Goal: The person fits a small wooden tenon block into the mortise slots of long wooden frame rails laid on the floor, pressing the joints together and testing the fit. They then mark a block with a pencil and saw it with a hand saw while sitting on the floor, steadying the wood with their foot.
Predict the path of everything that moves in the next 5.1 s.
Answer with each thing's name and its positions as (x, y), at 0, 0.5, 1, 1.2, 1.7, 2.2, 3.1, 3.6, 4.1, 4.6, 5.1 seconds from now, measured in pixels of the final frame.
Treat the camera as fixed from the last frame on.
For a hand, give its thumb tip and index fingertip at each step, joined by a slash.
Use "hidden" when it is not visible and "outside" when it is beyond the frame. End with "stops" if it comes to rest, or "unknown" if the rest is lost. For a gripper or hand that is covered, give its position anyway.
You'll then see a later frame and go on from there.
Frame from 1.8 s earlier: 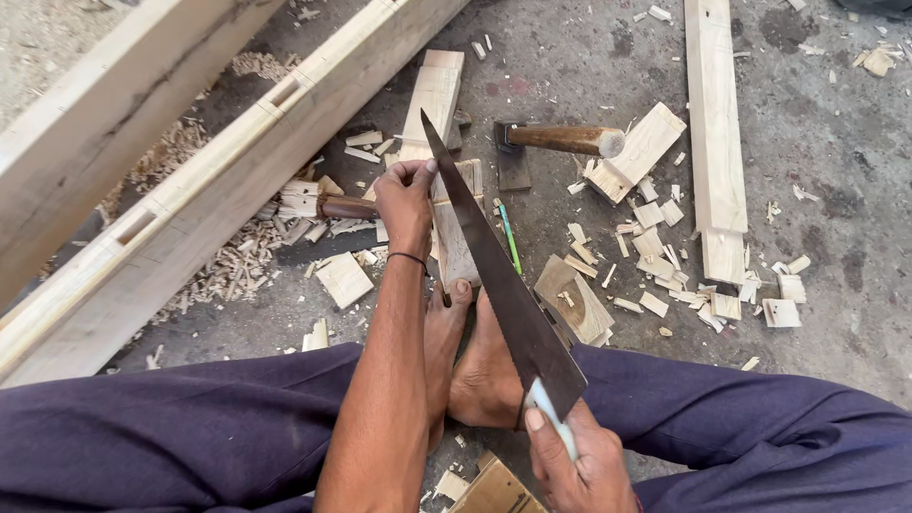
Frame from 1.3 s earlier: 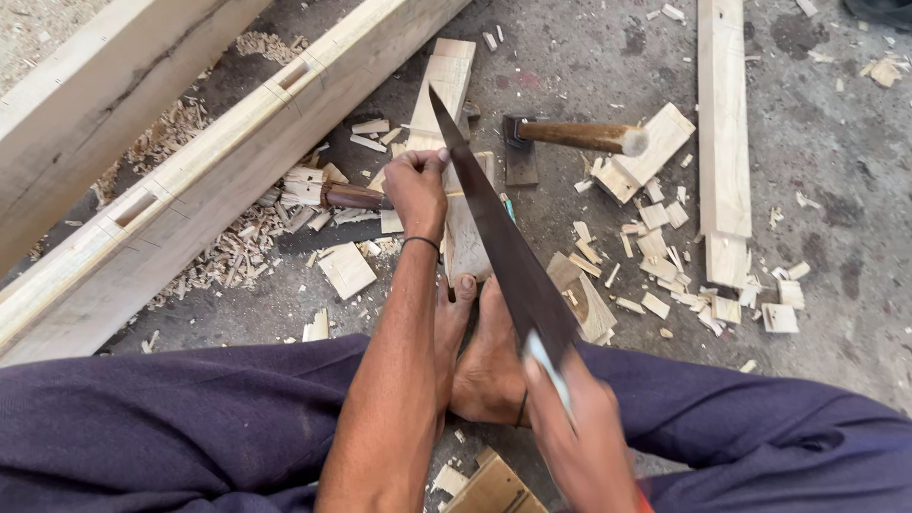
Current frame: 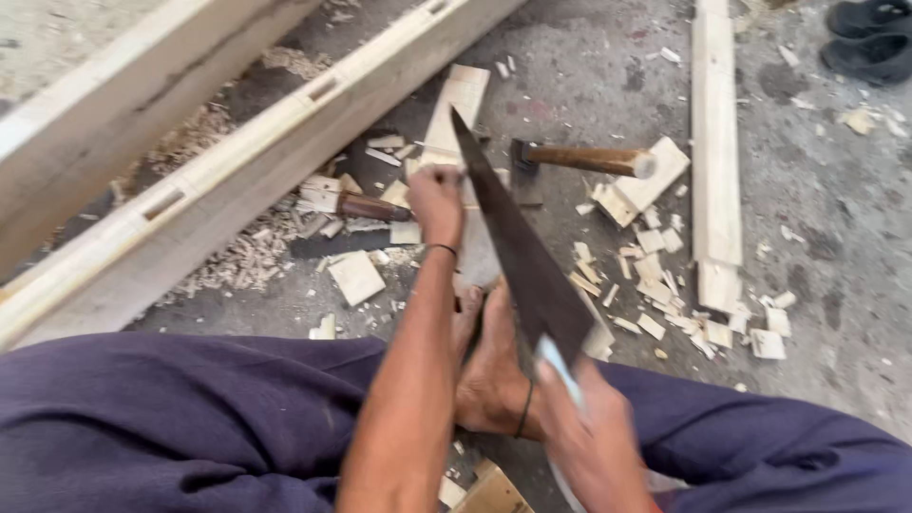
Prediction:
hand saw with white handle: (530, 271) (526, 273) (517, 269) (522, 297) (523, 287) (531, 265) (519, 305) (525, 307) (528, 318) stops
left hand: (458, 167)/(458, 174) (453, 166)/(452, 174) (448, 167)/(448, 177) (444, 165)/(446, 172) (451, 168)/(452, 172) (467, 162)/(462, 177) (440, 164)/(439, 175) (447, 162)/(444, 177) (443, 164)/(441, 178) (442, 165)/(438, 180) (436, 166)/(437, 179)
right hand: (547, 365)/(547, 366) (549, 377)/(544, 363) (538, 379)/(542, 374) (545, 399)/(549, 383) (527, 359)/(534, 356) (548, 374)/(539, 353) (549, 393)/(545, 374) (552, 384)/(548, 364) (560, 401)/(554, 398) (560, 411)/(572, 380) (561, 396)/(560, 384)

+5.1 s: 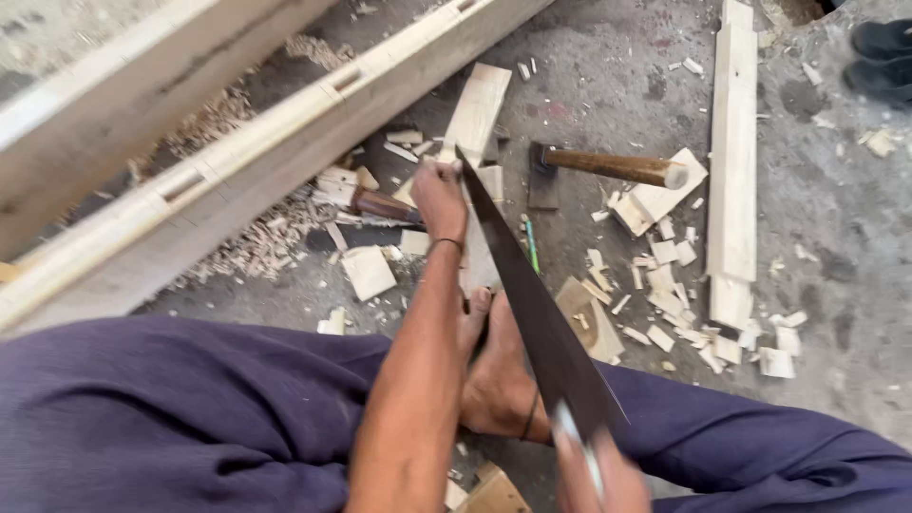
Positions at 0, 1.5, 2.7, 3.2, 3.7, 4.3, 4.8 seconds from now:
hand saw with white handle: (542, 328) (552, 308) (518, 240) (514, 230) (515, 238) (536, 284) (524, 284)
right hand: (568, 403)/(567, 390) (556, 392)/(562, 391) (553, 353)/(543, 351) (542, 332)/(534, 342) (541, 337)/(528, 332) (558, 374)/(545, 382) (541, 368)/(532, 374)

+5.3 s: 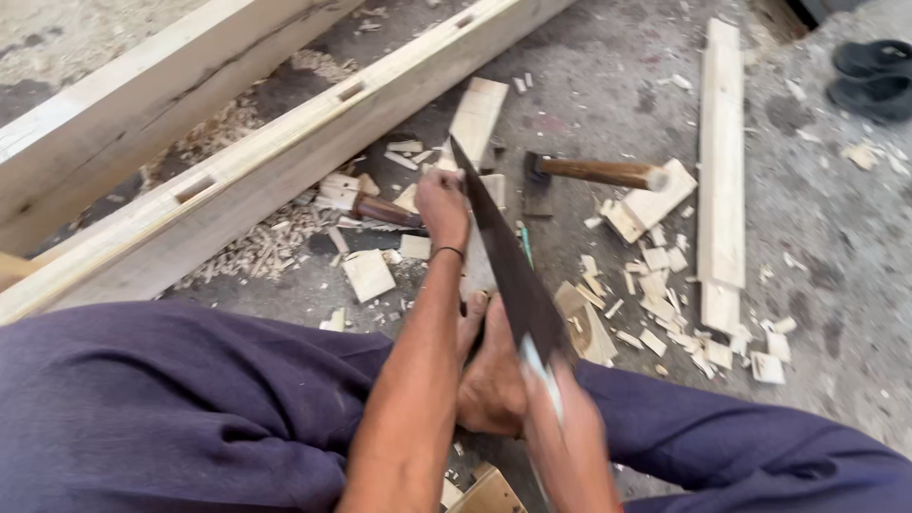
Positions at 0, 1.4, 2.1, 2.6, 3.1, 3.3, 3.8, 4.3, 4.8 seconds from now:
hand saw with white handle: (516, 282) (504, 238) (580, 296) (570, 320) (576, 326) (572, 323) (567, 307) (586, 309) (588, 331)
left hand: (453, 170)/(452, 183) (456, 172)/(452, 185) (478, 185)/(468, 186) (490, 172)/(490, 162) (498, 191)/(500, 181) (491, 184)/(491, 174) (484, 172)/(475, 179) stops
right hand: (535, 369)/(528, 371) (526, 342)/(520, 348) (602, 437)/(585, 428) (588, 426)/(568, 428) (595, 410)/(570, 431) (589, 416)/(566, 437) (581, 427)/(572, 403) (606, 415)/(593, 376) (602, 430)/(597, 401)

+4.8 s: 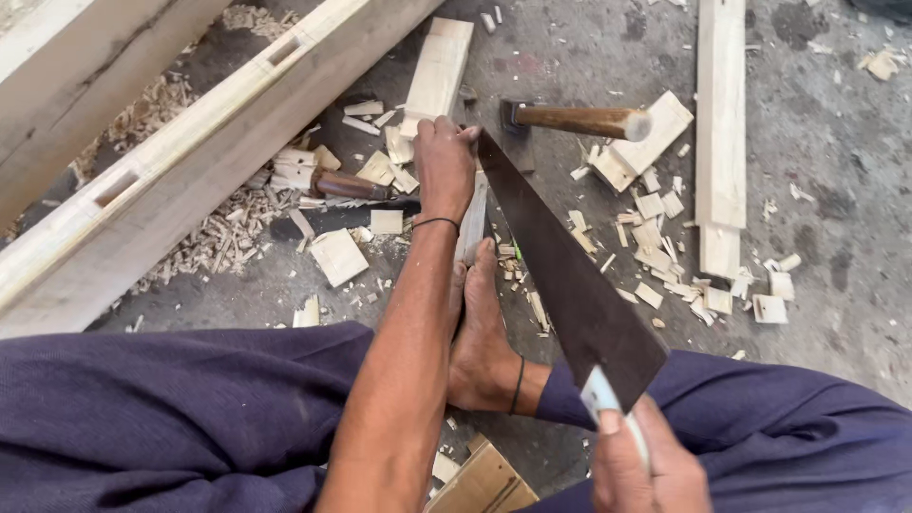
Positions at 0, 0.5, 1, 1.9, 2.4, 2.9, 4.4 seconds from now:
hand saw with white handle: (577, 296) (587, 315) (594, 306) (553, 270) (526, 217) (538, 230) (580, 258)
right hand: (595, 399)/(590, 367) (623, 395)/(602, 396) (632, 388)/(608, 392) (582, 376)/(576, 347) (553, 330)/(544, 286) (581, 328)/(562, 315) (613, 345)/(596, 328)

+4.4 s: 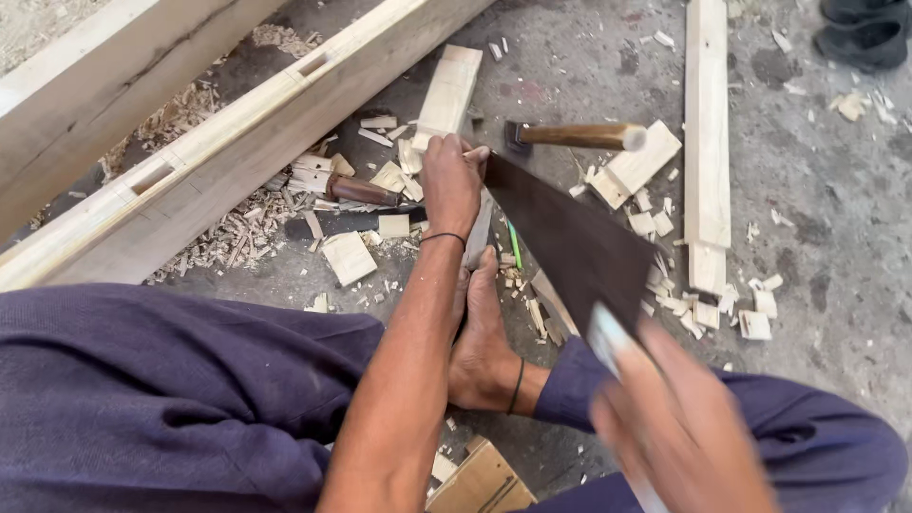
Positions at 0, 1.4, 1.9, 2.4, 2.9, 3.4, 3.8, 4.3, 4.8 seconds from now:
hand saw with white handle: (581, 256) (684, 307) (643, 280) (602, 267) (560, 281) (563, 282) (563, 292) (578, 262) (562, 256)
small wooden tenon block with dark streak: (482, 219) (468, 197) (452, 156) (473, 169) (469, 155) (489, 154) (501, 184) (473, 206) (455, 209)
left hand: (483, 149)/(466, 156) (468, 188)/(439, 171) (441, 178)/(427, 154) (451, 149)/(457, 173) (455, 150)/(445, 144) (500, 179)/(471, 167) (518, 182)/(506, 143) (485, 163)/(478, 153) (450, 153)/(454, 151)
right hand: (611, 335)/(595, 323) (739, 447)/(731, 393) (695, 420)/(677, 367) (640, 399)/(618, 378) (589, 377)/(591, 343) (585, 380)/(584, 334) (578, 379)/(583, 332) (603, 367)/(594, 339) (581, 373)/(576, 357)

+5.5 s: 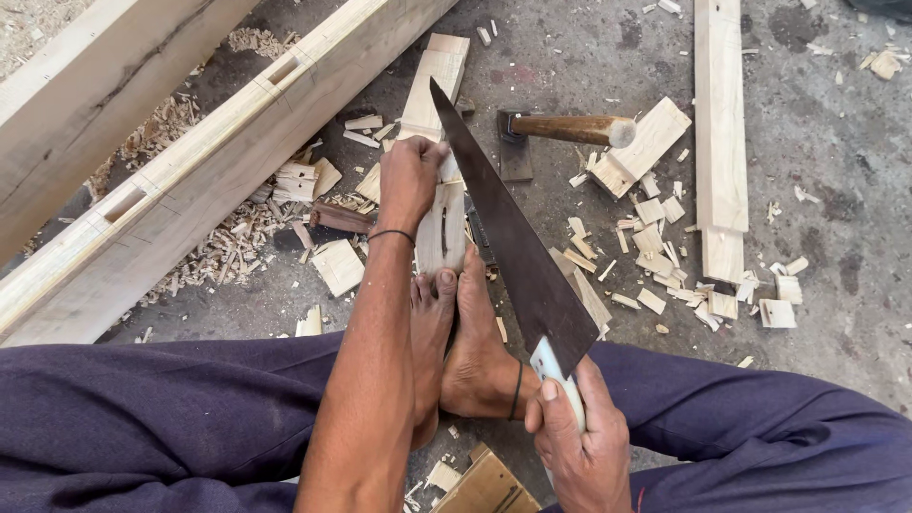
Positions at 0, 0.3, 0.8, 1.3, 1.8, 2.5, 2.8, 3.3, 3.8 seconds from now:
hand saw with white handle: (527, 268) (525, 265) (507, 241) (500, 231) (502, 230) (500, 238) (509, 258) (505, 230) (503, 230)
right hand: (551, 386)/(553, 344) (555, 387)/(547, 353) (527, 343)/(523, 325) (522, 329)/(517, 305) (527, 331)/(524, 326) (531, 331)/(525, 314) (541, 351)/(534, 335) (530, 328)/(524, 324) (536, 319)/(532, 313)

